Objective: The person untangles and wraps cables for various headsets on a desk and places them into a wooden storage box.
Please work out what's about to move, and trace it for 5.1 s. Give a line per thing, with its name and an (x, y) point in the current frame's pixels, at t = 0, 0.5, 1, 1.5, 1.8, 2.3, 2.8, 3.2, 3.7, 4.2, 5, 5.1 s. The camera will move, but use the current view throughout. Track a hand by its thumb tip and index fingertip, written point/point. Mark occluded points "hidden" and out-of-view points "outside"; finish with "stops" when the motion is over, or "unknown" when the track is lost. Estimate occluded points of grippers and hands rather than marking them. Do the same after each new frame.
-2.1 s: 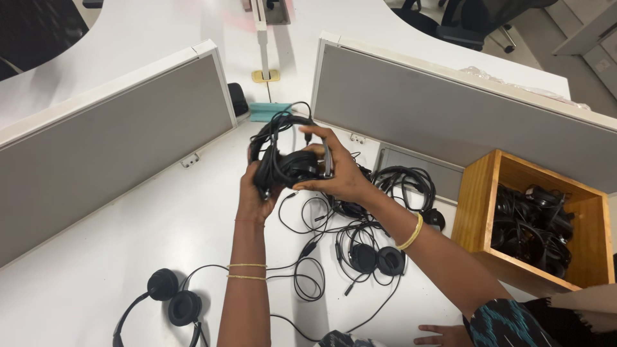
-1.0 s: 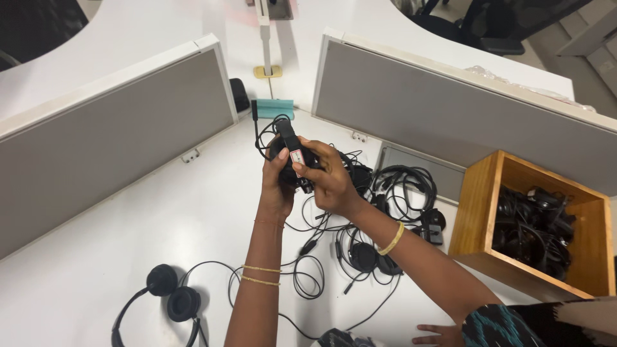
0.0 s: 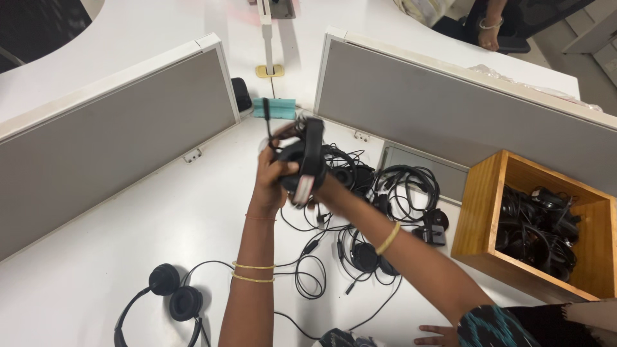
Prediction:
black headset with white label: (300, 162) (293, 159) (315, 171) (291, 158) (292, 164) (295, 163) (296, 177) (319, 181) (451, 176) (551, 197) (544, 188) (543, 189)
left hand: (288, 169)/(291, 130) (290, 158)/(284, 130) (307, 167)/(306, 134) (287, 155)/(246, 133) (297, 169)/(272, 153) (296, 160)/(269, 144) (287, 156)/(273, 151) (294, 155)/(296, 162) (405, 147)/(406, 155) (502, 192)/(491, 180) (491, 208)/(499, 190) (484, 197)/(493, 180)
right hand: (296, 184)/(290, 184) (317, 213)/(326, 214) (334, 147)/(328, 154) (304, 203)/(300, 199) (301, 196)/(299, 189) (298, 178)/(304, 165) (310, 190)/(301, 148) (320, 174)/(315, 154) (425, 179)/(418, 161) (541, 205)/(546, 199) (515, 187)/(534, 188) (508, 183)/(525, 183)

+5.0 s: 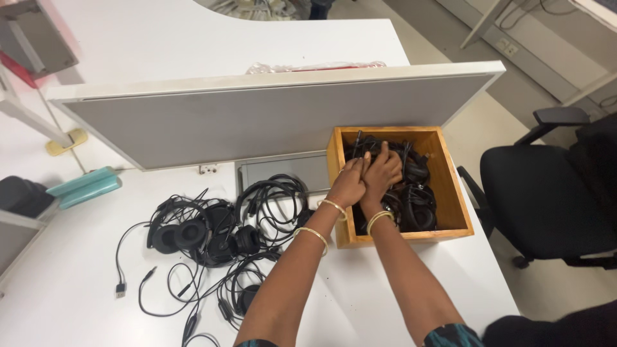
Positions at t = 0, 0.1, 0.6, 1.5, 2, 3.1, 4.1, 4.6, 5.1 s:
black headset with white label: (374, 159) (368, 166) (339, 189) stops
black headset with worn headband: (178, 228) (178, 228) (158, 242) (136, 306) (120, 310) (88, 295) (79, 284) (54, 303) (62, 321)
left hand: (357, 179)/(359, 157) (345, 174)/(347, 153) (194, 228)/(186, 211) (144, 296)/(128, 301) (119, 312)/(105, 286) (53, 314)/(73, 314) (78, 315)/(76, 303) (35, 345)/outside (86, 280)/(87, 268)
right hand: (367, 152)/(384, 144) (356, 154)/(372, 146) (198, 228)/(193, 209) (160, 309)/(155, 294) (171, 260)/(175, 248) (110, 256)/(83, 249) (113, 233)/(100, 232) (147, 214)/(134, 214) (119, 239)/(105, 240)

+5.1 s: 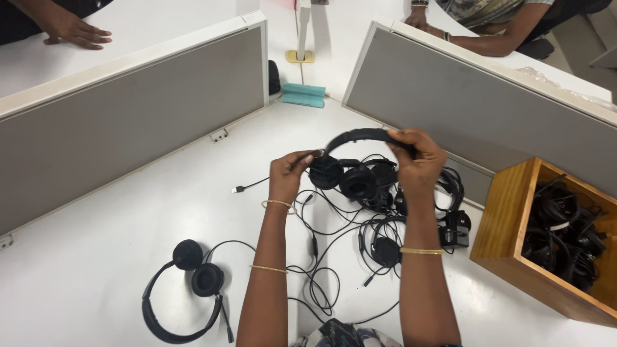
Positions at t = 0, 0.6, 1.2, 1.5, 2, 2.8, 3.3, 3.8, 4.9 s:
black headset with worn headband: (359, 166) (323, 164) (337, 173) (326, 156) (316, 177) (319, 166) (323, 187) (334, 164) (350, 176)
left hand: (313, 158)/(314, 151) (315, 172)/(282, 131) (308, 161)/(302, 169) (336, 171)/(318, 148) (310, 174)/(304, 185) (306, 164)/(303, 178) (300, 188)/(311, 172) (249, 194)/(246, 182) (326, 168)/(321, 158)
right hand: (387, 141)/(391, 134) (341, 179)/(349, 140) (352, 154)/(351, 145) (339, 154)/(340, 150) (320, 171)/(322, 169) (316, 166)/(321, 158) (341, 176)/(334, 151) (371, 158)/(372, 141) (377, 159)/(371, 139)

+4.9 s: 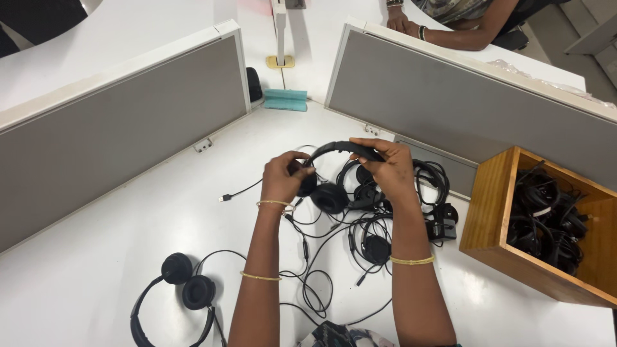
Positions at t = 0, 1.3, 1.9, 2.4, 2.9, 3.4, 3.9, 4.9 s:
black headset with worn headband: (335, 177) (337, 186) (341, 178) (339, 168) (407, 137) (354, 162) (328, 164) (322, 145)
left hand: (312, 171)/(306, 161) (284, 195)/(296, 170) (306, 195)/(309, 186) (311, 195)/(319, 178) (193, 201)/(191, 194) (306, 185)/(282, 147) (291, 150)/(296, 159) (324, 161)/(285, 155)
right hand: (360, 158)/(353, 140) (377, 159)/(378, 144) (375, 160)/(373, 139) (374, 158)/(375, 136) (446, 144)/(464, 135) (399, 150)/(402, 127) (351, 158)/(357, 134) (329, 158)/(368, 142)

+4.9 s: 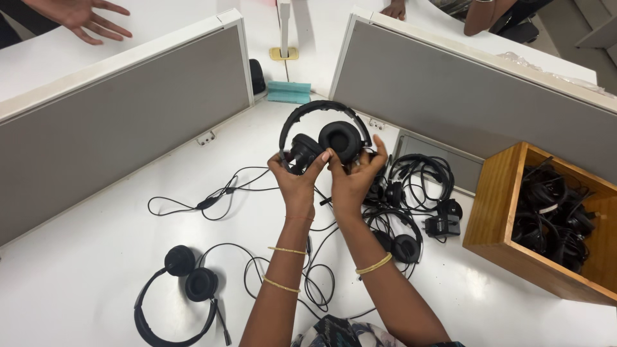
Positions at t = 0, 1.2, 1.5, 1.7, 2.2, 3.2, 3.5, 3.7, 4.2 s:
black headset with worn headband: (324, 140) (319, 135) (311, 140) (306, 141) (350, 153) (279, 151) (267, 135) (267, 136) (321, 183)
left hand: (325, 156)/(286, 150) (303, 155)/(294, 141) (303, 163)/(287, 139) (304, 161)/(290, 123) (333, 169)/(338, 133) (293, 168)/(278, 147) (257, 146)/(263, 133) (249, 152)/(264, 134) (310, 199)/(312, 167)
right hand: (330, 153)/(371, 137) (310, 174)/(351, 137) (322, 172)/(343, 145) (320, 176)/(331, 146) (311, 190)/(313, 176) (319, 138)/(312, 134) (320, 190)/(318, 188) (328, 202)/(324, 200) (330, 154)/(343, 149)

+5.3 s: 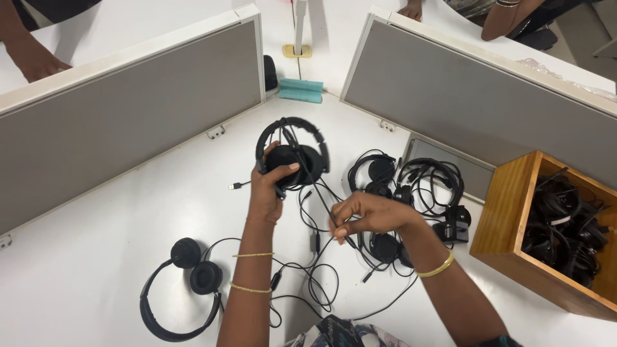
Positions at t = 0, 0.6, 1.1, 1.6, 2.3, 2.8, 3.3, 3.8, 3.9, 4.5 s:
black headset with worn headband: (292, 157) (261, 120) (302, 197) (263, 188) (217, 272) (293, 169) (319, 204) (331, 192) (322, 176) (328, 193)
left hand: (294, 168)/(283, 144) (235, 134)/(252, 120) (275, 205)/(310, 174) (228, 208)/(268, 164) (186, 282)/(220, 228) (276, 184)/(271, 143) (301, 216)/(311, 180) (332, 201)/(322, 175) (325, 181)/(315, 161) (307, 191)/(321, 176)
right hand: (336, 238)/(343, 243) (327, 215)/(329, 231) (351, 154)/(351, 158) (353, 178)/(349, 174) (418, 128)/(416, 121) (323, 273)/(278, 230) (328, 203)/(332, 211) (335, 146)/(354, 163) (334, 160)/(350, 180) (345, 185)/(353, 190)

